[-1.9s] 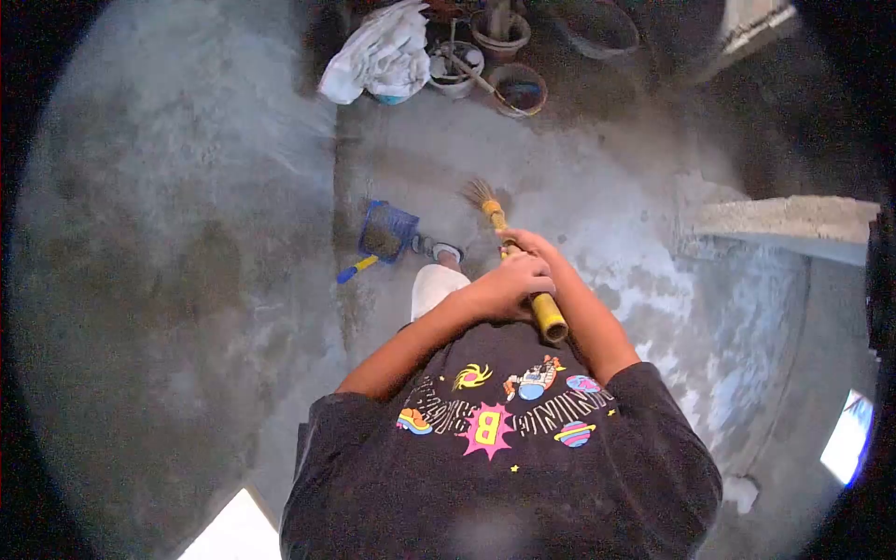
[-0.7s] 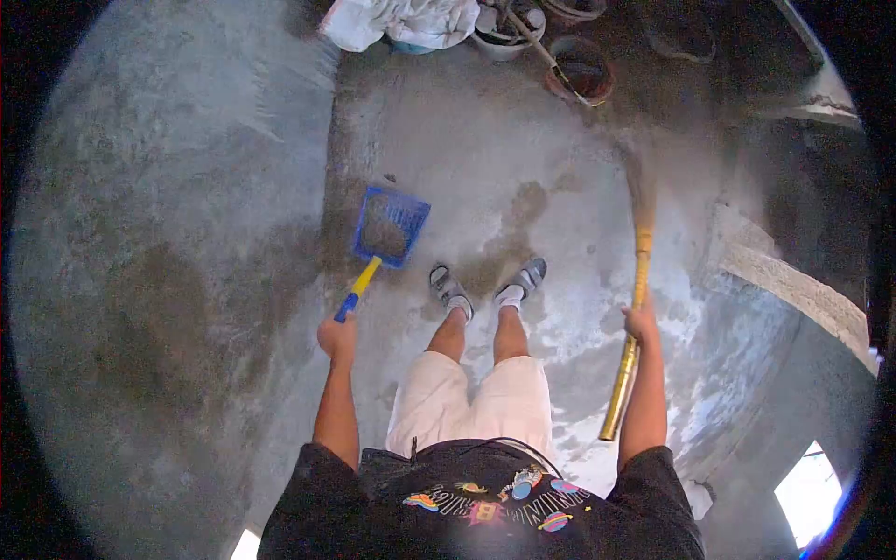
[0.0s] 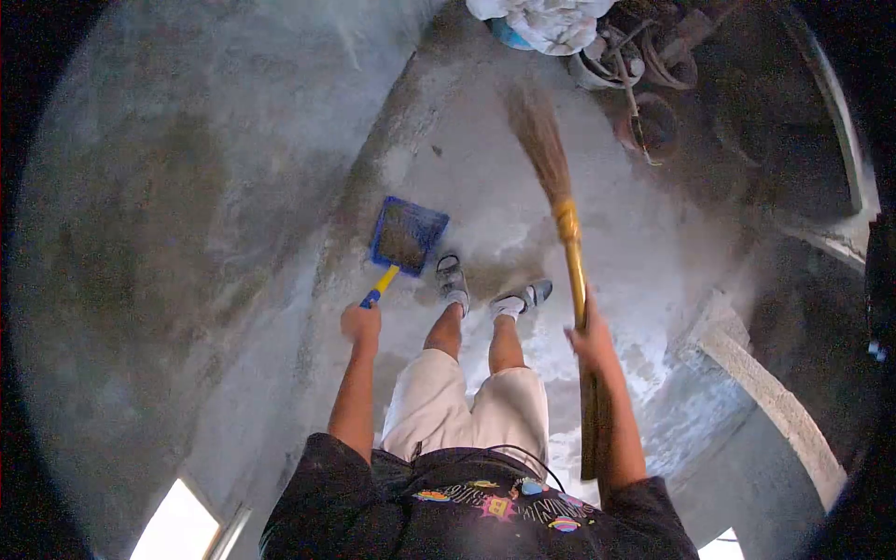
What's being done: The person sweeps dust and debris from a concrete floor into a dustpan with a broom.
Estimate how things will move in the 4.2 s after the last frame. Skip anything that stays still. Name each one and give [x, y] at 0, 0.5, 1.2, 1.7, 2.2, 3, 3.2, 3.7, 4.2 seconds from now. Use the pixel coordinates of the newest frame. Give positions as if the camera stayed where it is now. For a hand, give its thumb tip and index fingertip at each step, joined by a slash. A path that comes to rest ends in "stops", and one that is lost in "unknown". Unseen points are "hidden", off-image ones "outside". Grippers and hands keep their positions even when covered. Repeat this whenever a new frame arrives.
stick broom with yellow handle: [568, 231] [461, 317] [464, 308] [506, 327] [404, 420] [601, 432] [632, 431] [596, 450] [505, 446]
blue dustpan with yellow handle: [406, 237] [391, 242] [371, 281] [360, 311] [344, 343] [368, 398] [408, 395] [382, 419] [327, 401]
left hand: [372, 301]/[361, 311] [374, 276]/[361, 283] [351, 344]/[344, 352] [346, 393]/[339, 394] [340, 397]/[337, 398] [356, 474]/[360, 474] [390, 472]/[391, 472] [355, 472]/[352, 472] [318, 431]/[316, 433]
right hand: [570, 330]/[591, 284] [510, 393]/[500, 353] [505, 374]/[499, 335] [536, 417]/[539, 371] [456, 468]/[444, 446] [596, 476]/[603, 464] [610, 457]/[610, 455] [593, 470]/[589, 472] [496, 494]/[518, 476]

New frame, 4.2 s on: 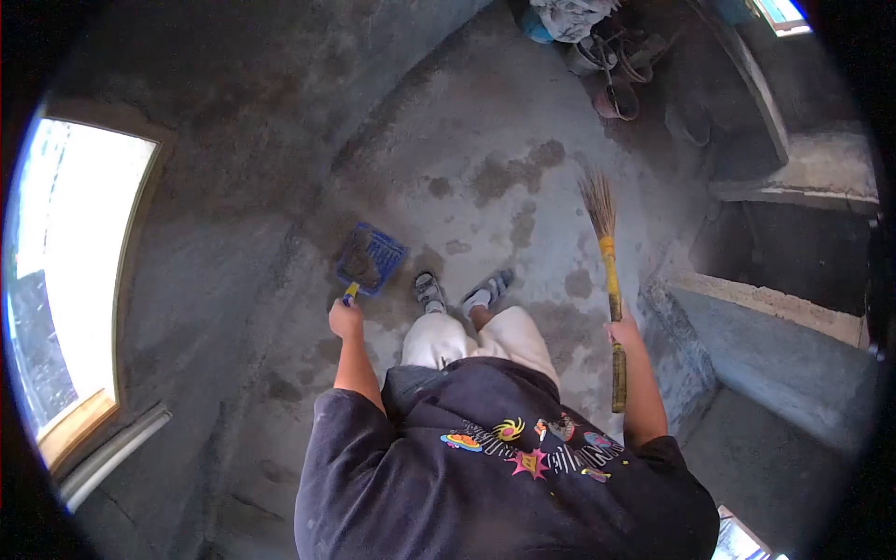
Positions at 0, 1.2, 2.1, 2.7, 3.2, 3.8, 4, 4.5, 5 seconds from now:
stick broom with yellow handle: [609, 258] [455, 189] [407, 232] [474, 271] [659, 349] [660, 376] [688, 378] [727, 348] [745, 373]
blue dustpan with yellow handle: [368, 259] [339, 262] [330, 297] [347, 286] [582, 226] [761, 249] [763, 273] [765, 285] [762, 320]
left hand: [354, 298]/[348, 305] [327, 305]/[322, 312] [321, 345]/[316, 352] [324, 340]/[315, 349] [517, 282]/[502, 278] [743, 253]/[737, 247] [755, 261]/[750, 257] [767, 255]/[764, 251] [767, 302]/[765, 297]
right hand: [607, 326]/[623, 299] [484, 248]/[483, 224] [451, 288]/[444, 260] [540, 335]/[525, 301] [644, 391]/[650, 374] [646, 407]/[641, 411] [677, 405]/[674, 411] [726, 374]/[723, 380] [744, 380]/[741, 382]

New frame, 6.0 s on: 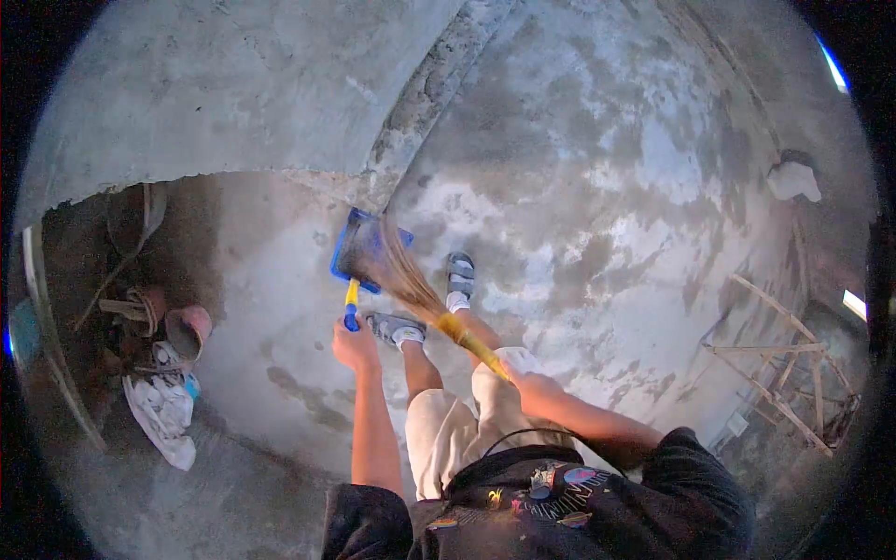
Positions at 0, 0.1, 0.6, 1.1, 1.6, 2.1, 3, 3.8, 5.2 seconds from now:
stick broom with yellow handle: [458, 332] [468, 332] [552, 264] [417, 369] [439, 467] outside [141, 495] [70, 403] hidden
blue dustpan with yellow handle: [368, 252] [368, 253] [384, 288] [321, 310] [250, 476] outside [149, 507] [113, 477] hidden
left hand: [356, 318]/[348, 323] [353, 322]/[345, 327] [364, 367]/[356, 368] [313, 391]/[306, 392] [257, 526]/[256, 523] outside [169, 542]/[173, 539] [152, 538]/[153, 537] unknown
right hand: [526, 396]/[509, 357] [539, 406]/[524, 364] [578, 348]/[580, 310] [492, 453]/[477, 411] [495, 524]/[493, 488] outside [188, 555]/[190, 553] [94, 456]/[81, 410] unknown

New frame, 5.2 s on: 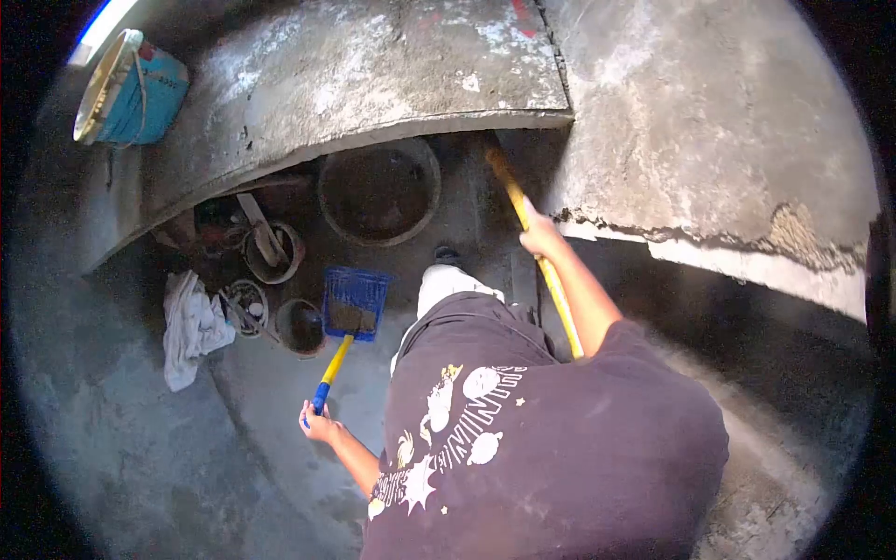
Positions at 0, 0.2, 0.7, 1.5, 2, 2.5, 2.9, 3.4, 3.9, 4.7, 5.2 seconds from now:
stick broom with yellow handle: [515, 193] [505, 160] [470, 211] [433, 262] [392, 375] [451, 323] [431, 338] [434, 349] [409, 369] [389, 387] [362, 385]
blue dustpan with yellow handle: [354, 304] [366, 273] [382, 284] [353, 301] [341, 340] [366, 343] [364, 337] [359, 337] [355, 341] [336, 357] [312, 384]
small clear plastic bottle with blue label: hidden hidden hidden hidden [337, 341] [362, 342] [361, 338] [357, 338] [354, 342] [337, 360] [314, 386]
left hand: [309, 406]/[305, 406] [314, 378]/[310, 378] [331, 358]/[326, 356] [342, 329]/[339, 330] [337, 362]/[334, 361] [354, 370]/[351, 370] [356, 366]/[354, 366] [351, 370]/[348, 368] [355, 367]/[353, 366] [338, 390]/[336, 388] [318, 418]/[317, 417]
right hand: [527, 232]/[526, 196] [500, 171]/[499, 160] [504, 252]/[494, 223] [456, 302]/[453, 274] [423, 421]/[417, 396] [469, 374]/[468, 349] [452, 381]/[449, 357] [452, 401]/[452, 376] [439, 408]/[431, 385] [421, 427]/[412, 404] [390, 421]/[382, 399]

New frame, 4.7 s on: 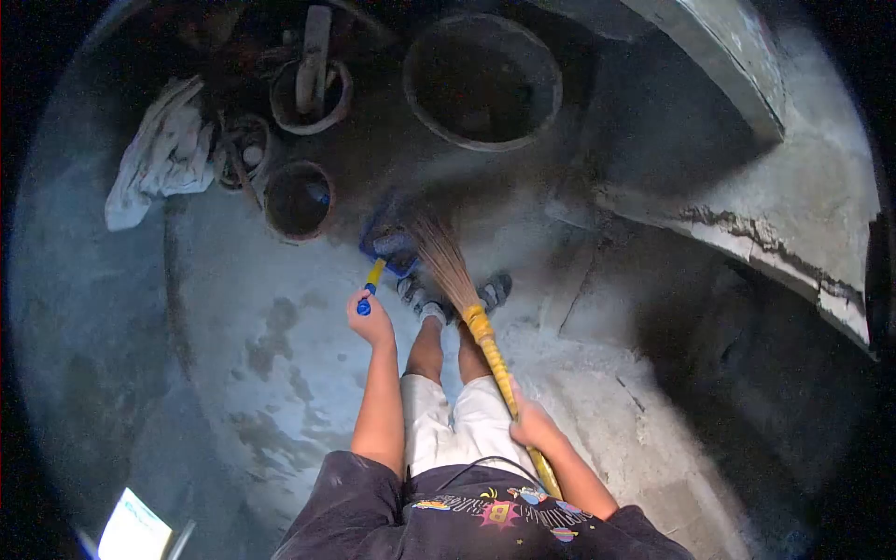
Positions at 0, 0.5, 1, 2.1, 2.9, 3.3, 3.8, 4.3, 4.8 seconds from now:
stick broom with yellow handle: [482, 330] [428, 309] [295, 226] [208, 234] [273, 338] [298, 366] [338, 373] [292, 453] [280, 447]
blue dustpan with yellow handle: [395, 235] [315, 270] [261, 289] [209, 290] [225, 306] [241, 311] [242, 358] [228, 405] [217, 408]
small clear plastic bottle with blue label: [393, 242] [316, 276] [261, 293] [210, 292] [224, 308] [241, 316] [243, 360] [229, 407] [217, 406]
left hand: [368, 300]/[365, 296] [298, 340]/[296, 338] [259, 360]/[257, 360] [219, 349]/[217, 348] [231, 358]/[230, 357] [251, 356]/[249, 355] [241, 398]/[241, 397] [223, 428]/[223, 427] [217, 425]/[215, 424]
right hand: [521, 424]/[519, 377] [466, 398]/[466, 350] [337, 331]/[330, 277] [228, 322]/[222, 287] [285, 428]/[285, 393] [321, 443]/[321, 406] [348, 441]/[354, 410] [320, 514]/[313, 490] [309, 498]/[299, 472]

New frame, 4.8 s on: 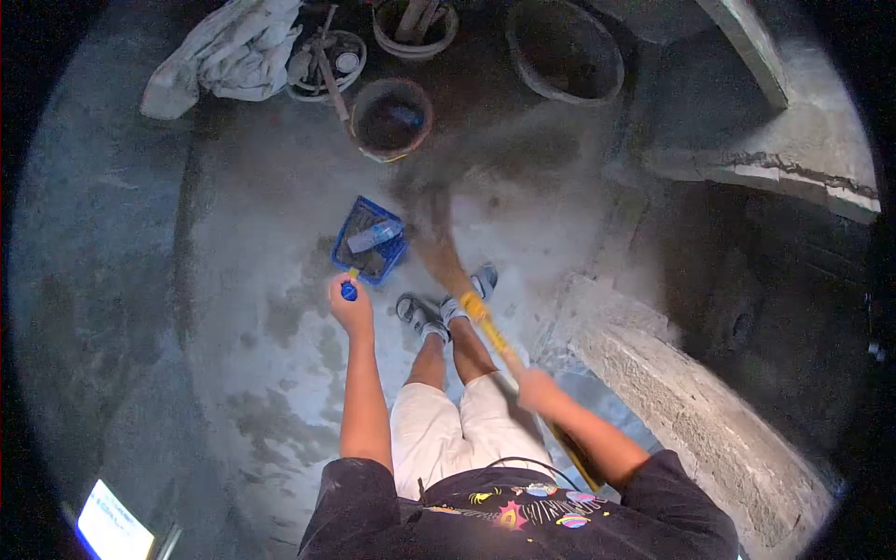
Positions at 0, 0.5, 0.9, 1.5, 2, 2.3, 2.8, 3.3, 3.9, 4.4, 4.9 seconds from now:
stick broom with yellow handle: [477, 312] [571, 234] [437, 332] [522, 223] [406, 371] [515, 302] [401, 368] [474, 314] [290, 367] [399, 302] [247, 376]
blue dustpan with yellow handle: [371, 241] [359, 257] [328, 269] [315, 289] [303, 296] [299, 304] [300, 298] [238, 334] [224, 296] [221, 304] [199, 305]
small clear plastic bottle with blue label: [374, 235] [346, 273] [321, 282] [306, 304] [296, 310] [291, 318] [292, 315] [233, 346] [219, 307] [215, 314] [193, 314]
left hand: [354, 281]/[349, 280] [321, 317]/[318, 311] [311, 313]/[308, 309] [293, 336]/[290, 332] [279, 337]/[276, 333] [274, 356]/[270, 353] [283, 343]/[279, 338] [218, 380]/[214, 372] [210, 334]/[207, 327] [196, 344]/[192, 336] [182, 334]/[181, 328]
right hand: [529, 393]/[514, 349] [584, 333]/[590, 285] [498, 406]/[478, 368] [533, 310]/[539, 266] [476, 455]/[453, 418] [536, 401]/[541, 355] [467, 441]/[445, 402] [467, 398]/[493, 358] [321, 451]/[320, 413] [391, 384]/[412, 351] [282, 453]/[272, 412]

